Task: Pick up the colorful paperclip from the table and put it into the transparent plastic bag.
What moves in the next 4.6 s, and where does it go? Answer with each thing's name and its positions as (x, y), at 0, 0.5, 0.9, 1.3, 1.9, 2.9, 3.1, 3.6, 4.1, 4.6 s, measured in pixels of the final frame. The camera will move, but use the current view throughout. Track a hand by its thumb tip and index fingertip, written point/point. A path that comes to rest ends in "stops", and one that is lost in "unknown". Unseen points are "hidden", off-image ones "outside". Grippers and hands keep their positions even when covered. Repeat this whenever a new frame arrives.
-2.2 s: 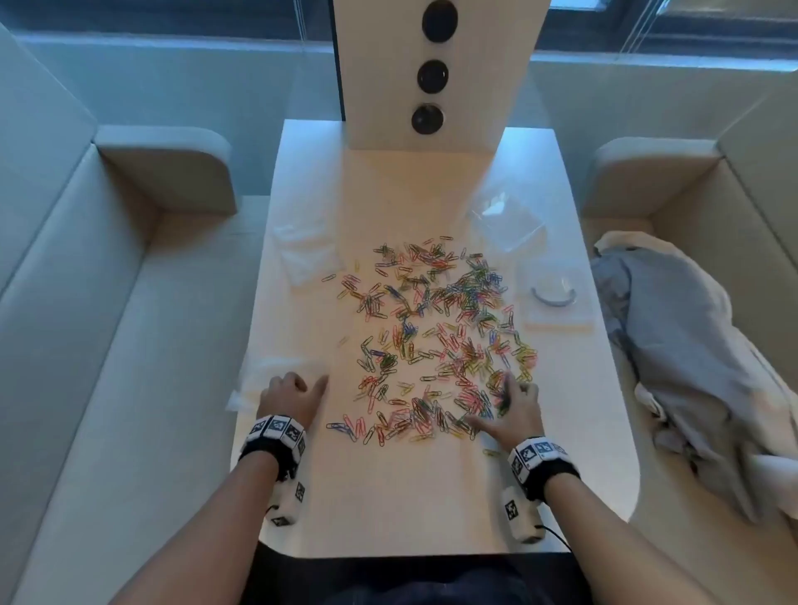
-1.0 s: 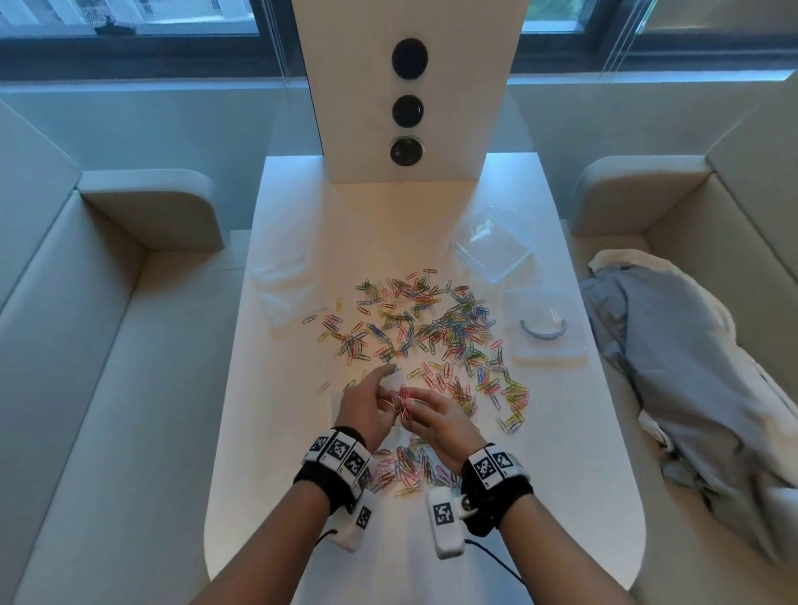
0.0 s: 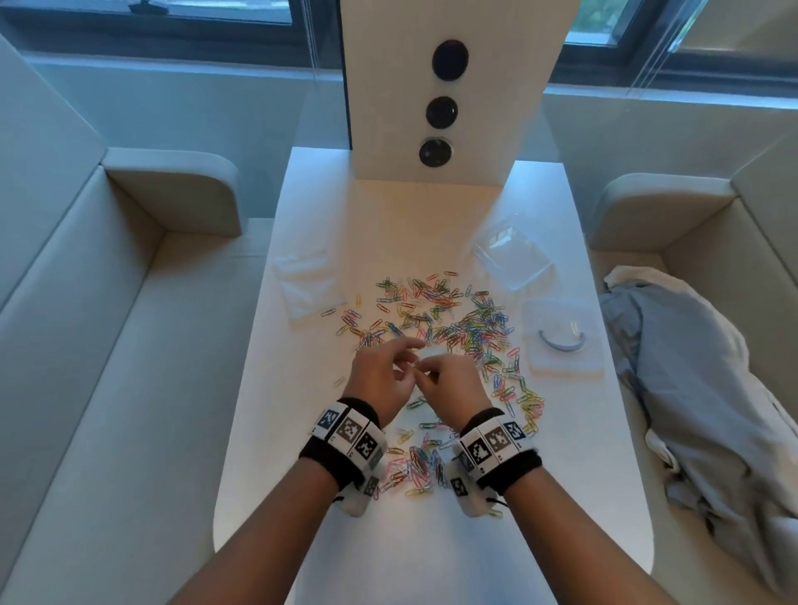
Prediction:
transparent plastic bag: (409, 362) (290, 333) (291, 404) (315, 414) (319, 416) (335, 413) (313, 407) (318, 420) (323, 426) (334, 428)
left hand: (409, 367)/(424, 344) (272, 341)/(283, 318) (287, 410)/(298, 393) (321, 431)/(327, 414) (349, 428)/(351, 413) (353, 421)/(357, 403) (313, 410)/(320, 389) (319, 426)/(326, 406) (345, 441)/(356, 427) (358, 439)/(366, 421)
right hand: (416, 368)/(410, 370) (326, 402)/(328, 370) (353, 521)/(325, 485) (400, 470)/(387, 465) (385, 406)/(381, 399) (363, 426)/(350, 427) (370, 421)/(347, 427) (382, 518)/(350, 473) (430, 467)/(417, 462) (400, 428)/(395, 416)

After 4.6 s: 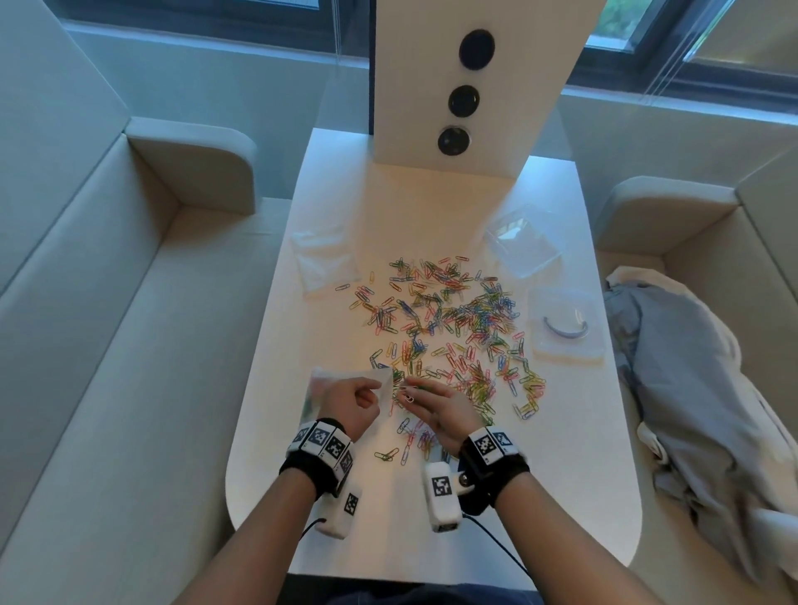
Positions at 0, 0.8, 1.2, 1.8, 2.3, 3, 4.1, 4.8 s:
transparent plastic bag: (348, 390) (367, 391) (371, 389) (348, 394) (344, 405) (365, 414) (384, 409) (362, 403)
left hand: (370, 403)/(378, 387) (390, 398)/(395, 381) (382, 393)/(385, 376) (349, 397)/(355, 379) (368, 423)/(374, 405) (405, 421)/(407, 406) (386, 409)/(392, 393) (386, 409)/(392, 394)
right hand: (411, 393)/(406, 383) (403, 400)/(391, 397) (396, 396)/(380, 399) (428, 476)/(409, 431) (444, 414)/(445, 413) (402, 431)/(395, 423) (478, 464)/(506, 441) (461, 420)/(467, 416)

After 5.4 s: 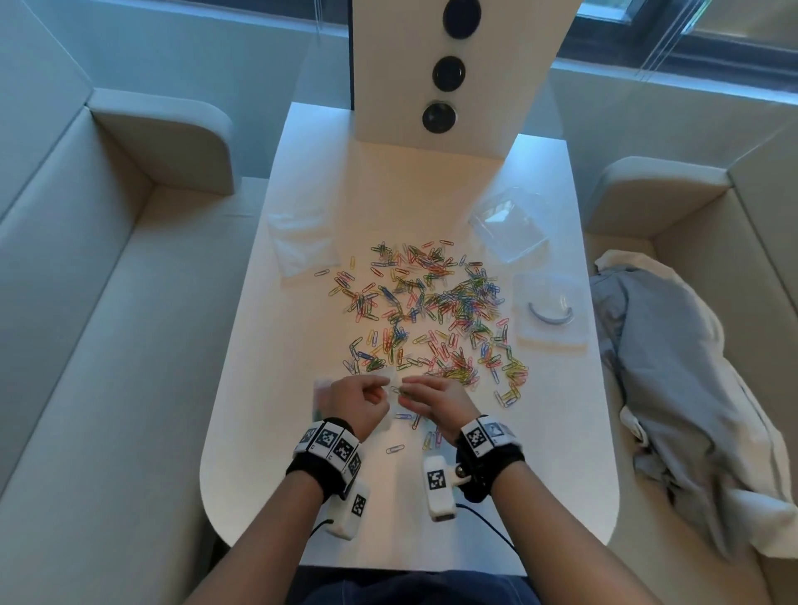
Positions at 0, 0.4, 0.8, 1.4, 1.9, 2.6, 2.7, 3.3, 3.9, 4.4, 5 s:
transparent plastic bag: (354, 394) (360, 398) (356, 391) (335, 395) (337, 397) (350, 395) (350, 396) (315, 380) (326, 375) (331, 391) (343, 392)
left hand: (385, 399)/(390, 383) (395, 400)/(396, 386) (377, 397)/(382, 381) (361, 404)/(369, 389) (370, 400)/(374, 385) (378, 399)/(381, 383) (375, 399)/(379, 382) (305, 370)/(306, 349) (323, 380)/(328, 362) (363, 394)/(369, 379) (377, 392)/(380, 378)
right hand: (407, 389)/(403, 384) (399, 403)/(397, 398) (433, 381)/(435, 368) (449, 380)/(446, 376) (426, 383)/(418, 372) (385, 395)/(383, 396) (386, 394)/(383, 393) (379, 332)/(366, 323) (383, 390)/(375, 388) (411, 367)/(410, 361) (382, 395)/(377, 386)

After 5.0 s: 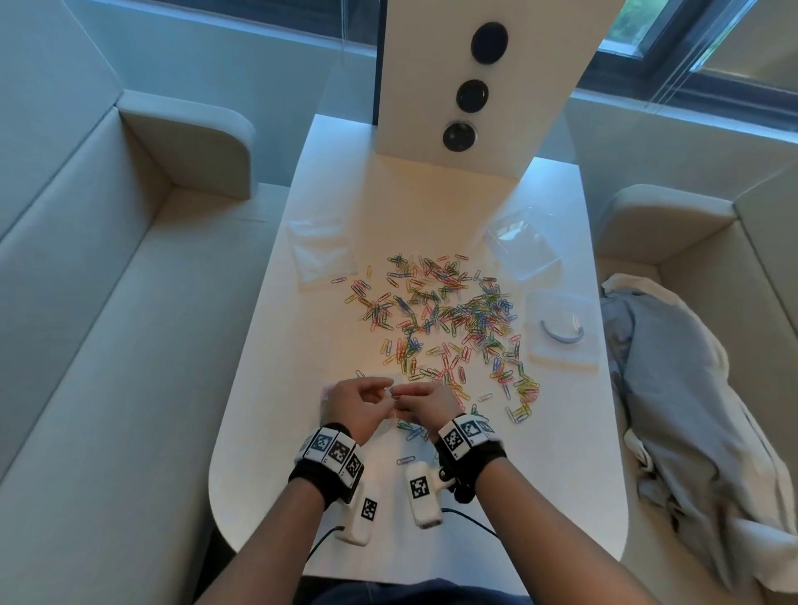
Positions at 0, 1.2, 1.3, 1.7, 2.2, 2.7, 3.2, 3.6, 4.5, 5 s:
transparent plastic bag: (359, 399) (327, 398) (324, 402) (339, 407) (344, 422) (362, 424) (374, 426) (373, 417) (375, 414) (385, 418)
left hand: (394, 401)/(397, 386) (319, 381)/(323, 364) (317, 384)/(320, 367) (343, 402)/(350, 386) (376, 419)/(388, 411) (401, 424)/(404, 414) (406, 431)/(410, 414) (386, 428)/(392, 409) (408, 420)/(412, 409) (423, 431)/(429, 419)
right hand: (397, 405)/(392, 395) (359, 396)/(348, 370) (363, 426)/(352, 385) (430, 444)/(405, 425) (448, 398)/(449, 389) (417, 431)/(409, 417) (419, 422)/(416, 412) (435, 458)/(481, 403) (440, 410)/(435, 403) (426, 433)/(423, 422)

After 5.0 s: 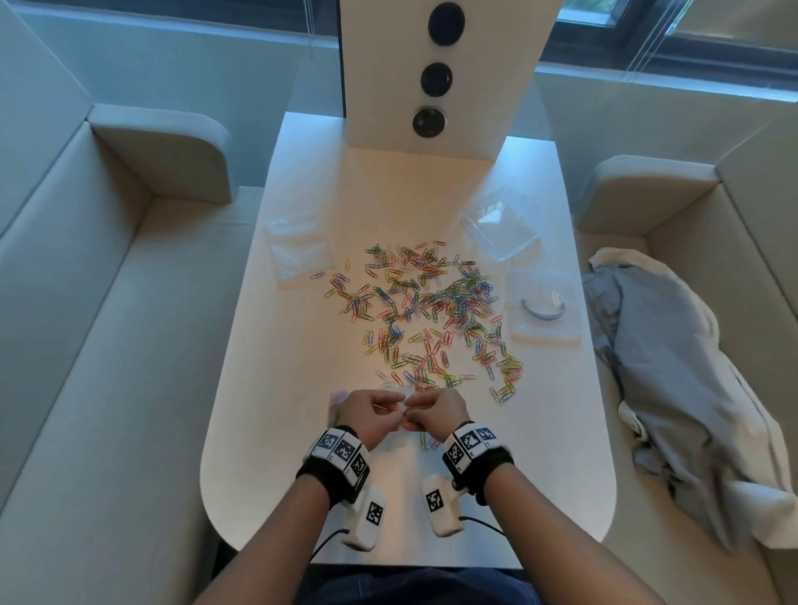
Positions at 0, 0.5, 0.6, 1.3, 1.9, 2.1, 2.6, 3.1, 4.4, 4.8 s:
transparent plastic bag: (367, 407) (369, 405) (369, 403) (359, 393) (379, 396) (384, 396) (389, 405) (395, 390) (360, 368) (362, 369)
left hand: (403, 416)/(409, 404) (406, 413)/(411, 399) (403, 413)/(408, 397) (353, 393)/(357, 372) (388, 398)/(397, 380) (399, 394)/(405, 377) (404, 396)/(408, 381) (398, 381)/(405, 363) (383, 374)/(385, 359) (392, 370)/(402, 358)
right hand: (409, 418)/(406, 408) (411, 412)/(404, 404) (413, 407)/(405, 398) (424, 391)/(413, 384) (435, 388)/(429, 376) (419, 395)/(412, 384) (408, 390)/(407, 394) (428, 371)/(423, 365) (466, 358)/(463, 350) (402, 379)/(397, 372)

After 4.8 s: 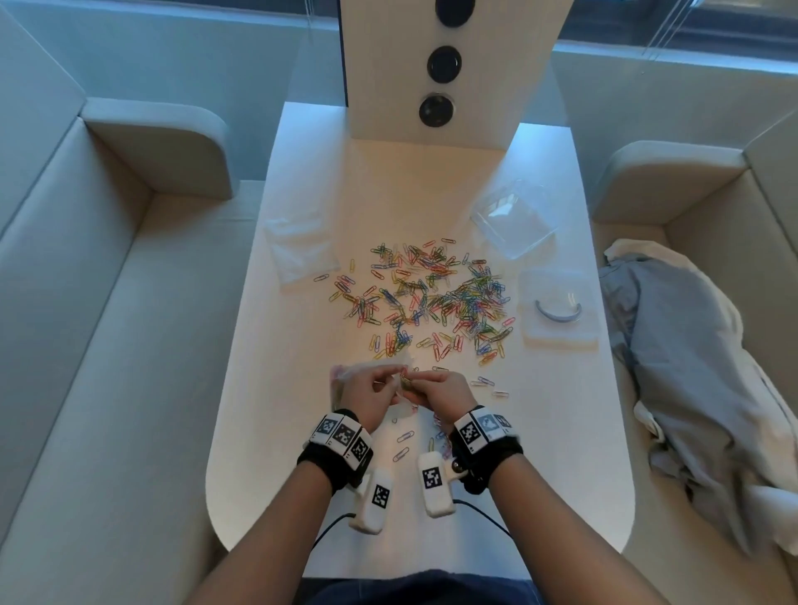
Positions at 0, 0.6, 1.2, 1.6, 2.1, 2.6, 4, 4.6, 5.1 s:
transparent plastic bag: (369, 379) (379, 391) (368, 409) (359, 415) (369, 407) (362, 410) (306, 345) (327, 369) (333, 370)
left hand: (400, 381)/(411, 369) (386, 390)/(395, 376) (367, 415)/(375, 399) (357, 421)/(364, 404) (376, 415)/(381, 400) (368, 399)/(377, 387) (306, 343)/(318, 332) (358, 365)/(364, 351) (329, 361)/(333, 345)
right hand: (411, 389)/(405, 381) (426, 391)/(417, 383) (418, 440)/(464, 401) (443, 404)/(447, 399) (402, 411)/(396, 405) (386, 394)/(379, 391) (374, 303)/(370, 303) (372, 360)/(364, 355) (443, 470)/(463, 439)

